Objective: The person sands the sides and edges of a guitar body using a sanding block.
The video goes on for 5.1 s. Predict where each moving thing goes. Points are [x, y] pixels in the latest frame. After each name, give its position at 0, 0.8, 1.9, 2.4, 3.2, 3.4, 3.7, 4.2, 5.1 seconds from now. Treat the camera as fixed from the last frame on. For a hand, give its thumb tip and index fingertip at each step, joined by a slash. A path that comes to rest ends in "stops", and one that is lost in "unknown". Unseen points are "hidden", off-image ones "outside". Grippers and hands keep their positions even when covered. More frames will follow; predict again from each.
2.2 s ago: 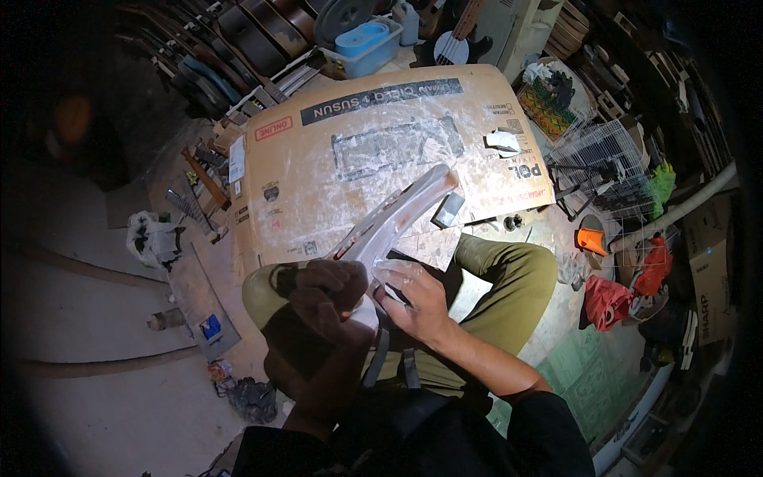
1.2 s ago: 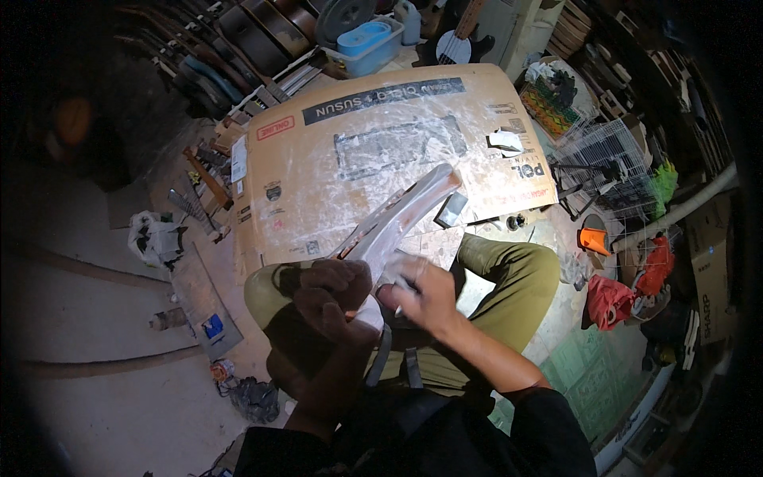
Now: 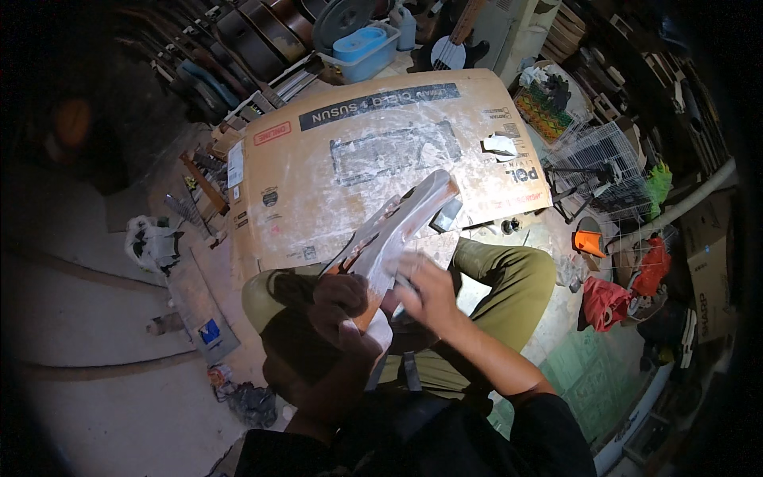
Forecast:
wooden guitar body: [384, 242] [381, 239] [386, 219] [384, 219] [390, 217] [406, 214] [379, 200] [342, 179] [354, 154]
gray sandpaper piece: [393, 272] [397, 257] [445, 197] [423, 218] [393, 237] [378, 267] [452, 204] [419, 228] [457, 208]
left hand: [354, 326]/[351, 315] [353, 312]/[346, 303] [381, 292]/[375, 283] [367, 288]/[362, 279] [332, 259]/[332, 251] [323, 250]/[324, 243] [261, 191]/[272, 195] [320, 157]/[268, 151] [323, 128]/[287, 124]
right hand: [397, 290]/[389, 267] [407, 270]/[396, 248] [439, 223]/[434, 196] [432, 225]/[422, 199] [411, 255]/[396, 199] [384, 277]/[361, 225] [445, 217]/[446, 178] [410, 239]/[417, 207] [417, 213]/[428, 190]

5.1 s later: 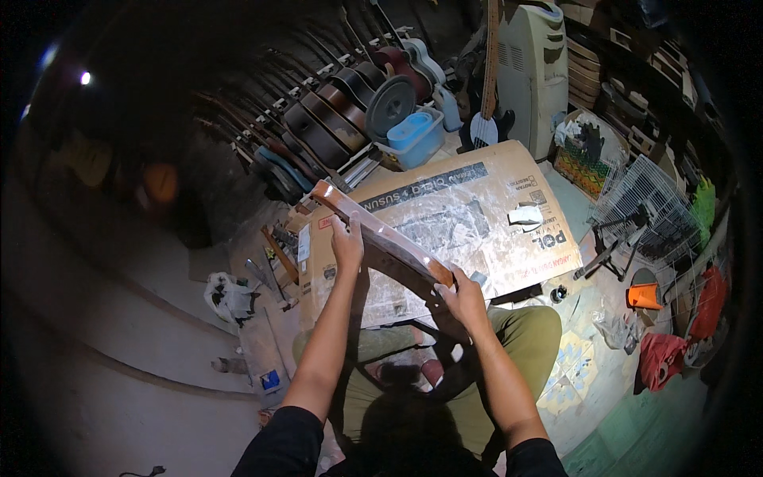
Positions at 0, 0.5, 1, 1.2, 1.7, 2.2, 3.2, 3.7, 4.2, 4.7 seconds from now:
wooden guitar body: [386, 238] [376, 238] [379, 240] [388, 238] [384, 239] [381, 224] [378, 227] [363, 248] [369, 243] [379, 235]
gray sandpaper piece: [476, 280] [467, 279] [468, 279] [475, 279] [426, 310] [429, 311] [428, 321] [429, 322] [432, 324] [438, 324]
left hand: [362, 217]/[337, 214] [357, 224]/[343, 217] [369, 230]/[342, 217] [385, 235]/[349, 220] [408, 245]/[355, 229] [365, 232]/[354, 210] [358, 231]/[351, 208] [349, 230]/[333, 228] [352, 227]/[338, 227] [375, 233]/[359, 222]
right hand: [438, 287]/[450, 266] [436, 287]/[447, 264] [438, 287]/[448, 265] [442, 287]/[453, 266] [421, 309]/[432, 288] [424, 323]/[429, 305] [426, 331]/[431, 313] [428, 332]/[433, 317] [433, 335]/[439, 321] [447, 332]/[445, 326]

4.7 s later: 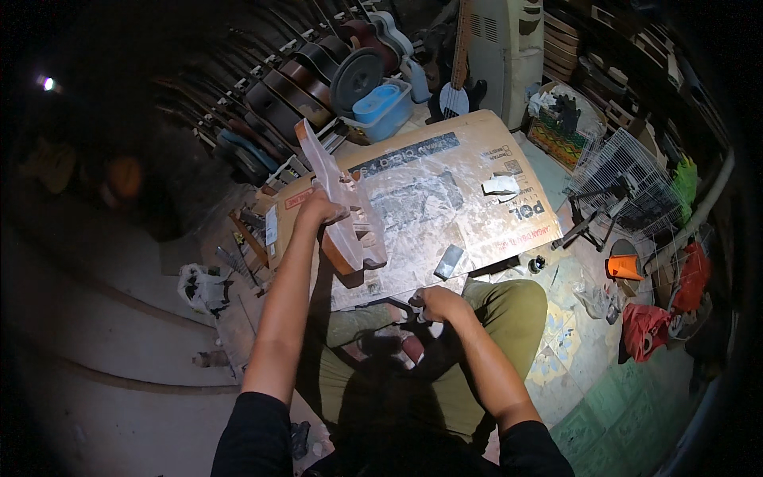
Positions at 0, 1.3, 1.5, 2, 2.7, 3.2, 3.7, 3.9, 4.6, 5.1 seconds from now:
wooden guitar body: [348, 212] [361, 260] [357, 260] [364, 249] [382, 238] [373, 249] [369, 251] [370, 248] [363, 249] [380, 247]
gray sandpaper piece: [416, 301] [429, 279] [425, 283] [415, 279] [427, 278] [420, 282] [420, 286] [418, 280] [415, 283] [433, 285]
left hand: [344, 211]/[327, 199] [341, 230]/[344, 218] [343, 232]/[349, 220] [351, 218]/[350, 207] [366, 199]/[340, 189] [354, 207]/[342, 203] [346, 211]/[348, 207] [348, 210]/[349, 205] [349, 211]/[343, 202] [349, 200]/[334, 190]
right hand: [426, 309]/[423, 302] [425, 287]/[424, 279] [428, 288]/[427, 278] [413, 287]/[411, 278] [417, 281]/[426, 280] [413, 284]/[424, 283] [413, 287]/[424, 289] [413, 282]/[424, 285] [407, 281]/[420, 284] [413, 282]/[425, 281]

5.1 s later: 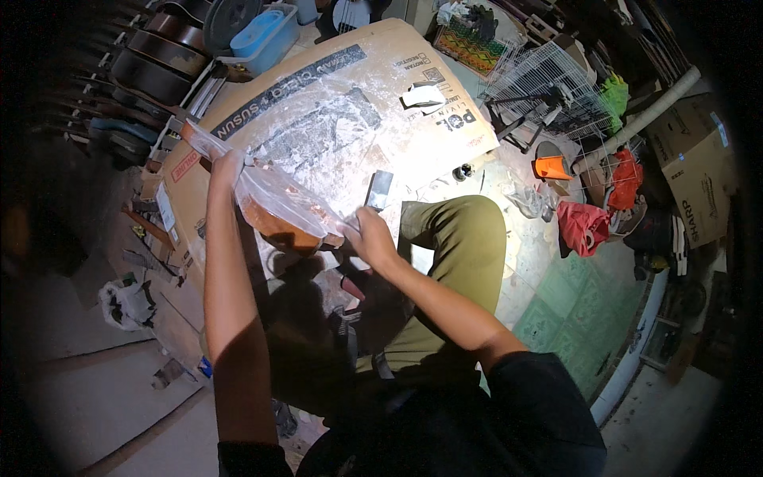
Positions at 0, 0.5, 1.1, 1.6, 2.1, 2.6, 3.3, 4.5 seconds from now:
wooden guitar body: [274, 197] [269, 198] [293, 168] [303, 161] [298, 164] [297, 163] [300, 147] [296, 155]
gray sandpaper piece: [352, 223] [369, 188] [376, 163] [327, 184] [297, 195] [314, 171] [312, 180] [354, 181]
gray sanding block: [379, 190] [379, 190] [379, 190] [365, 185] [353, 182] [335, 162] [330, 168] [361, 193]
left hand: [222, 156]/[203, 150] [244, 176]/[227, 164] [279, 177]/[270, 149] [318, 208]/[310, 173] [305, 195]/[301, 176] [300, 196]/[300, 179] [299, 183]/[286, 165] [311, 193]/[271, 157]
right hand: [328, 226]/[341, 221] [348, 194]/[355, 188] [373, 163]/[378, 160] [331, 180]/[328, 170] [342, 186]/[371, 175] [328, 183]/[349, 147] [314, 215]/[323, 150] [365, 166]/[342, 149]

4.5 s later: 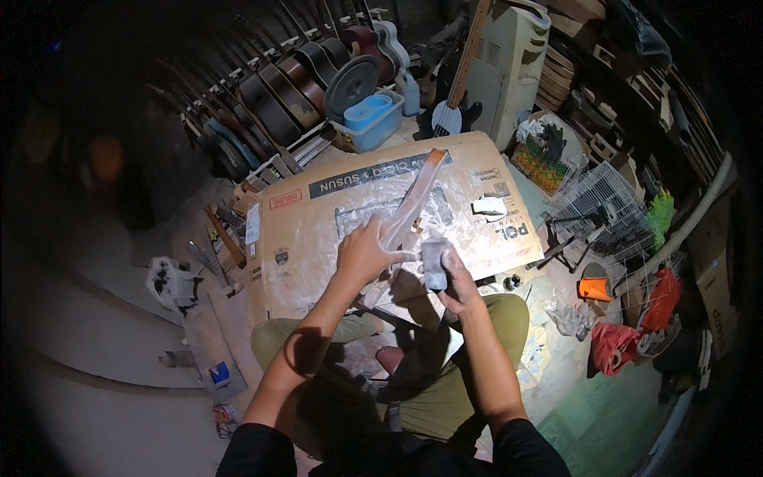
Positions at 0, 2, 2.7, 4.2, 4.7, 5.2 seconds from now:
wooden guitar body: [399, 227] [393, 252] [389, 253] stops
gray sandpaper piece: [434, 260] [476, 217] [458, 220] [451, 218] [444, 232] [447, 228]
gray sanding block: [435, 273] [477, 222] [457, 224] [450, 222] [444, 236] [446, 232]
left hand: [400, 258]/[381, 221] [387, 280]/[392, 259] [383, 277]/[385, 253] stops
right hand: [446, 251]/[432, 235] [468, 235]/[471, 222] [455, 236]/[455, 222] [452, 231]/[452, 222] [457, 238]/[455, 224] [455, 236]/[456, 227]

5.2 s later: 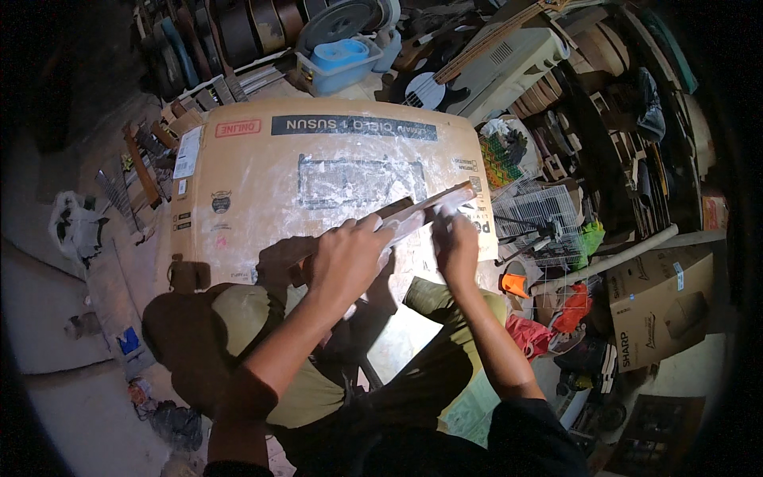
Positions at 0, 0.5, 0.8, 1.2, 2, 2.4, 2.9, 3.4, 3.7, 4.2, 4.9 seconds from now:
gray sandpaper piece: [445, 213] [474, 204] [451, 216] [471, 206] [458, 202] [487, 190] [476, 193] [450, 203] [449, 200] [458, 193] [485, 189]
gray sanding block: [446, 218] [475, 210] [452, 221] [472, 212] [459, 207] [488, 195] [477, 198] [450, 208] [450, 205] [459, 198] [487, 193]
right hand: [452, 224]/[456, 215] [460, 214]/[468, 214] [448, 227]/[453, 225] [467, 208]/[472, 208] [461, 214]/[466, 205] [477, 199]/[482, 195] [469, 200]/[477, 192] [461, 210]/[461, 201] [462, 205]/[469, 195] [457, 212]/[461, 206] [481, 196]/[484, 185]

